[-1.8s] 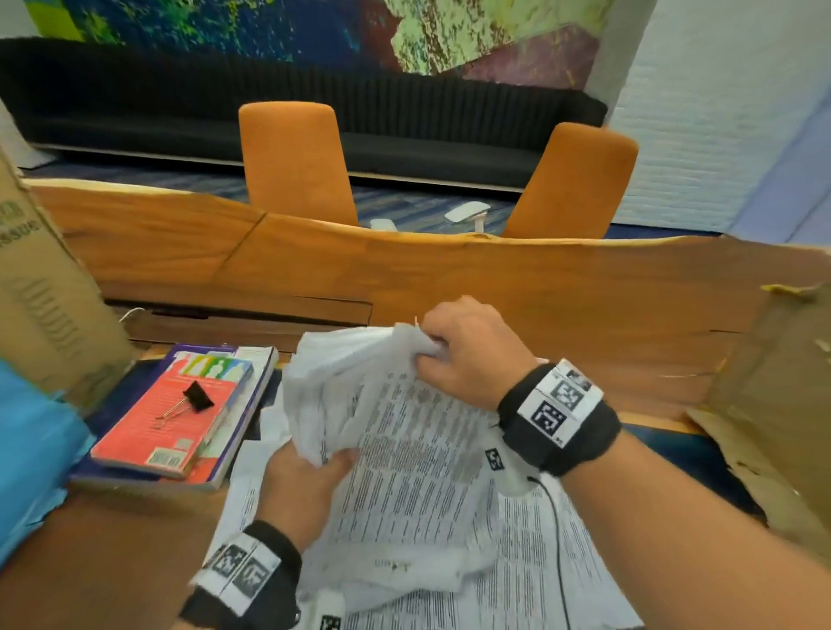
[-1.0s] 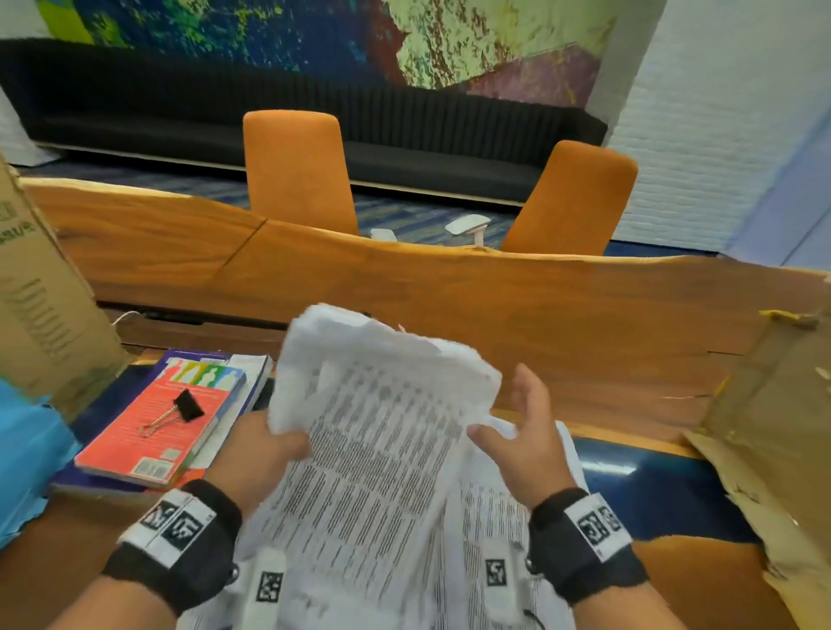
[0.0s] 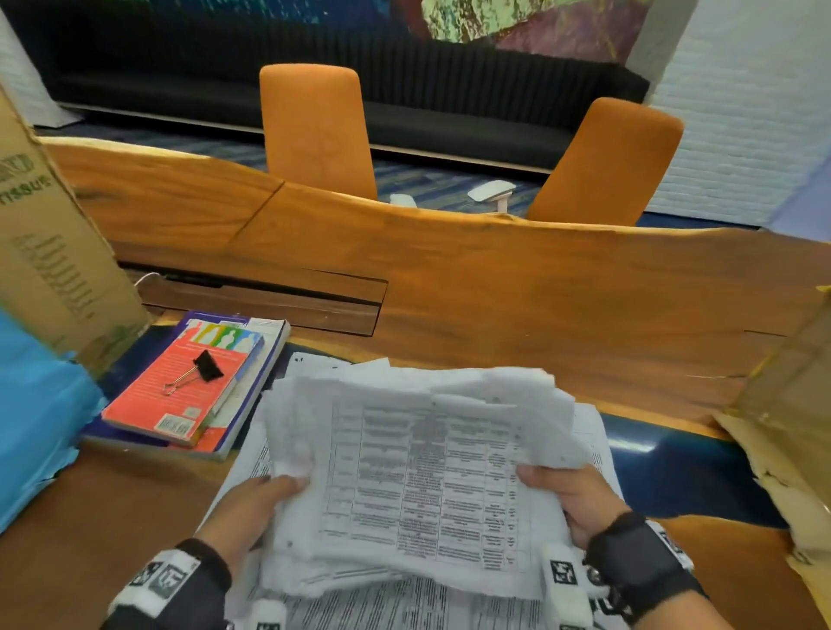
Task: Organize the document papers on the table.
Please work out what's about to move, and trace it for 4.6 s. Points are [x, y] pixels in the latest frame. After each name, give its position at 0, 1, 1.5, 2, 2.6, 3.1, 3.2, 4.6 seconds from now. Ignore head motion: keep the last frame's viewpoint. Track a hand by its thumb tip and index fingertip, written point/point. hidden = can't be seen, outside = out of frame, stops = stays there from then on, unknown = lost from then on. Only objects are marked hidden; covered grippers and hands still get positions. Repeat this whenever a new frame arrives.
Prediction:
stack of printed papers: [415, 481] [398, 436] [403, 387] [418, 367] [420, 396] [362, 416] [350, 432] [111, 388]
loose printed sheets: [422, 604] [422, 604] [422, 604] [422, 604] [422, 604] [422, 604] [422, 604] [339, 524]
left hand: [306, 489]/[305, 488] [314, 450]/[323, 422] [286, 370]/[262, 346] [373, 373]/[368, 339] [369, 410]/[369, 377] [332, 419]/[321, 407] [303, 433]/[305, 426] [92, 409]/[96, 411]
right hand: [514, 486]/[500, 453] [481, 426]/[488, 333] [471, 369]/[478, 368] [466, 392]/[475, 357] [462, 418]/[467, 394] [425, 385]/[426, 362] [405, 400]/[403, 379] [370, 451]/[374, 445]

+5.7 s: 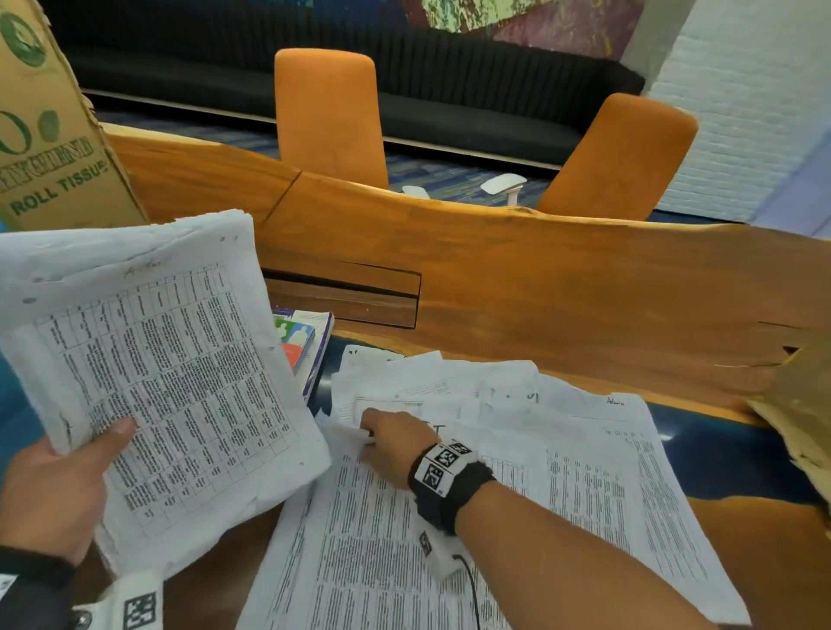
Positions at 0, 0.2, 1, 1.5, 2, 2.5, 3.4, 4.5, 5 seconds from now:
stack of printed papers: [162, 383] [168, 371] [201, 384] [257, 367] [341, 364] [433, 343] [526, 426] [515, 368] [515, 394]
loose printed sheets: [396, 533] [434, 540] [501, 549] [562, 526] [572, 534] [620, 469] [697, 510] stops
left hand: [124, 414]/[124, 401] [114, 406]/[124, 395] [173, 416]/[170, 398] [225, 403]/[211, 391] [317, 390]/[326, 375] [407, 380]/[419, 377] [474, 403]/[471, 385] [453, 421]/[445, 405] [445, 405]/[424, 379]
right hand: [365, 446]/[369, 441] [442, 447]/[448, 437] [488, 450]/[476, 435] [601, 464]/[589, 453] [608, 461]/[602, 441] [574, 386]/[589, 388] [643, 278]/[643, 291] [565, 396]/[546, 389] [610, 403]/[609, 374]

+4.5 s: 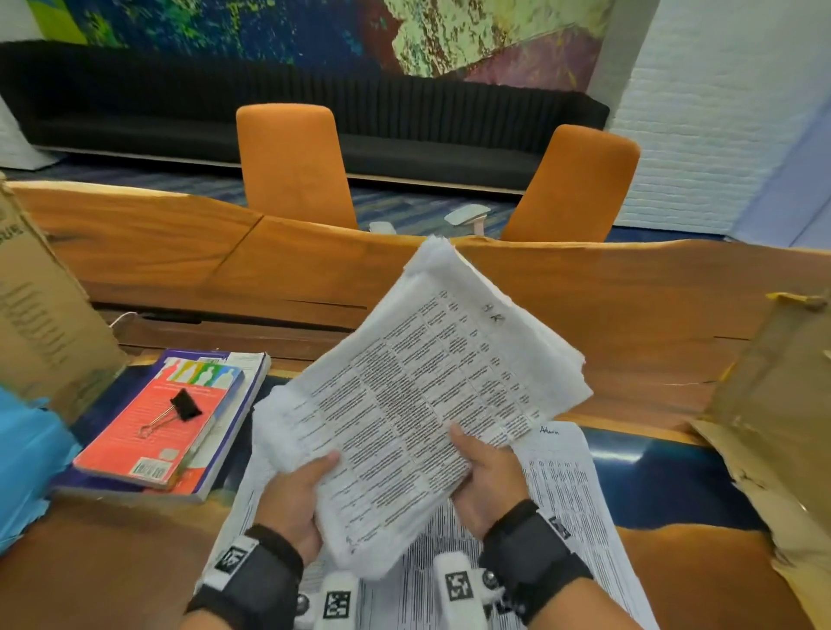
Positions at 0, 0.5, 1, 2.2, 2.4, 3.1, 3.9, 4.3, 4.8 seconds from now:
stack of printed papers: [409, 403] [402, 430] [385, 463] [392, 405] [403, 417] [291, 472] [219, 454] [231, 462] [235, 447]
loose printed sheets: [545, 494] [545, 494] [545, 494] [545, 494] [545, 494] [545, 494] [478, 543] [487, 531] [452, 545]
left hand: [344, 461]/[345, 443] [318, 446]/[311, 419] [305, 477]/[309, 456] [336, 417]/[341, 383] [344, 410]/[354, 391] [240, 496]/[247, 482] [182, 478]/[189, 463] [194, 489]/[199, 470] [192, 475]/[199, 457]
right hand: [448, 430]/[442, 422] [505, 434]/[499, 404] [485, 435]/[485, 352] [455, 413]/[462, 378] [451, 409]/[451, 386] [414, 444]/[426, 431] [506, 453]/[481, 448] [487, 449]/[479, 458] [466, 471]/[461, 472]

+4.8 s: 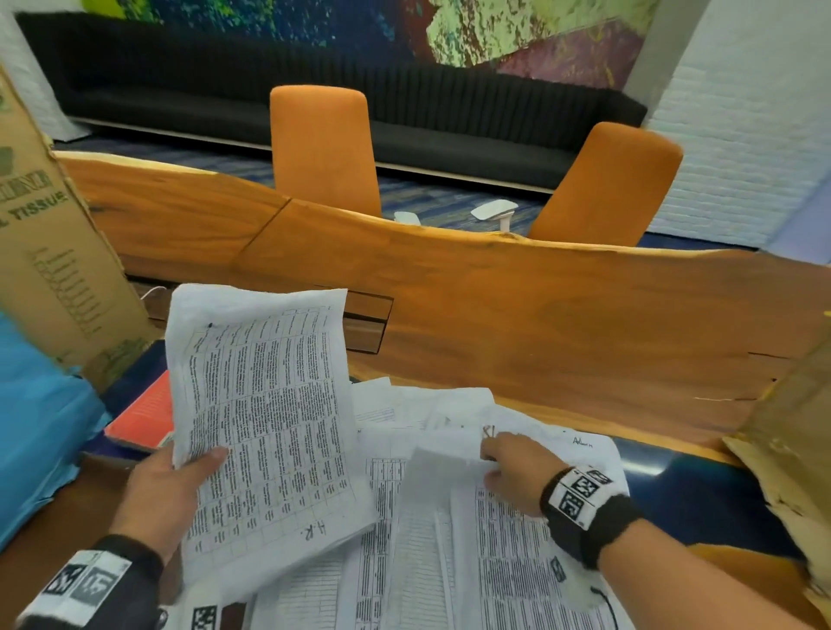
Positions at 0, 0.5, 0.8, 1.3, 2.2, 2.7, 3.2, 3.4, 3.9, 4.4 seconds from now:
stack of printed papers: [266, 429] [384, 416] [443, 456] [432, 447] [433, 375] [402, 416] [409, 451] [403, 450] [395, 404] [320, 507]
loose printed sheets: [480, 546] [491, 472] [438, 563] stops
left hand: [223, 453]/[231, 436] [383, 458]/[396, 464] [414, 473]/[398, 415] [373, 425]/[374, 400] [350, 425]/[351, 415] [313, 435]/[302, 400] [314, 479]/[321, 445] [317, 478]/[322, 454] [289, 438]/[260, 403] [282, 530]/[280, 516]
right hand: [495, 472]/[490, 473] [489, 353]/[507, 356] [475, 359]/[495, 364] [483, 411]/[485, 391] [495, 385]/[496, 365] [506, 433]/[502, 410] [508, 427]/[538, 343] [467, 451]/[435, 371] [464, 384]/[465, 382] [363, 512]/[373, 500]

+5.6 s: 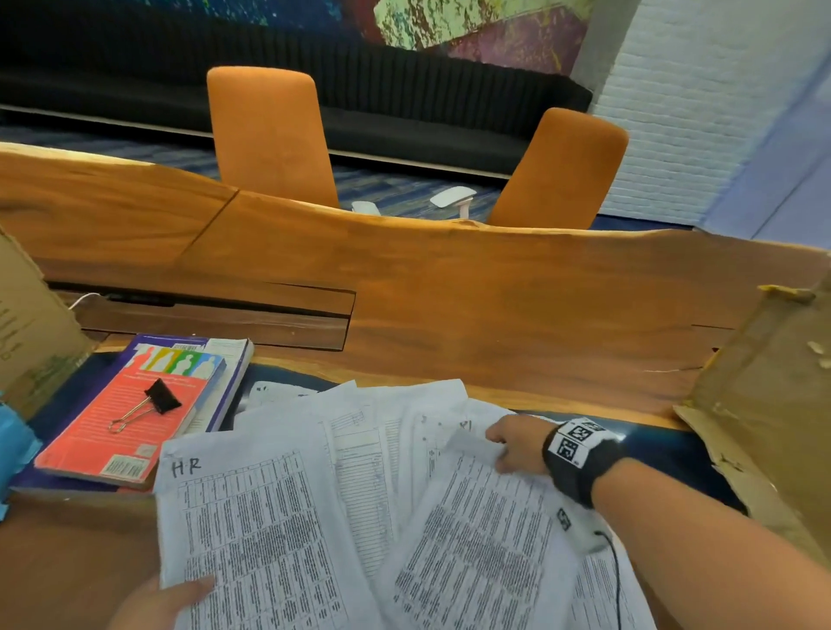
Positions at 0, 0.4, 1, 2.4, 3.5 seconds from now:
stack of printed papers: hidden hidden hidden [264, 538] [300, 472]
loose printed sheets: hidden hidden hidden [473, 515] [315, 559]

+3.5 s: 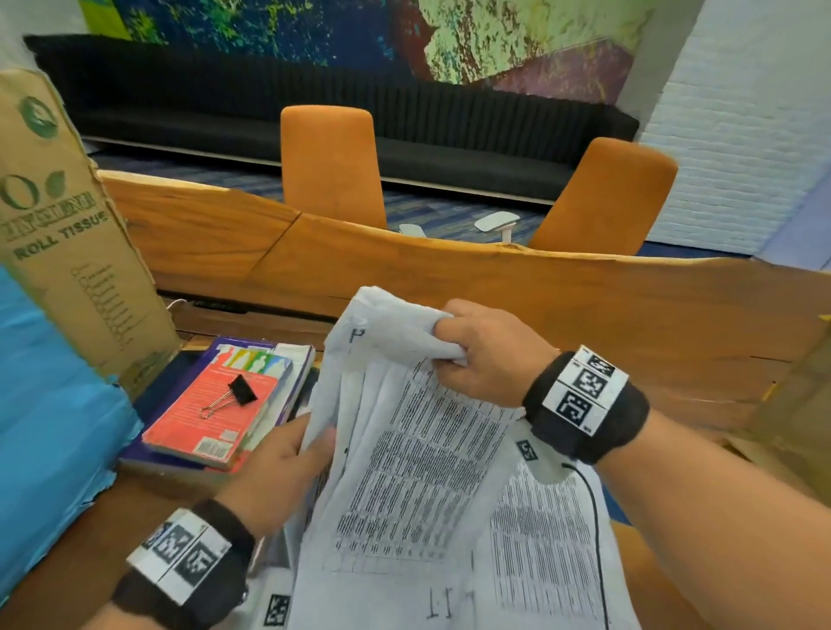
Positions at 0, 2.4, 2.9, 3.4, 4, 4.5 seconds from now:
stack of printed papers: [377, 455] hidden hidden hidden [248, 500] [379, 396]
loose printed sheets: [435, 487] hidden hidden hidden [485, 511] [459, 479]

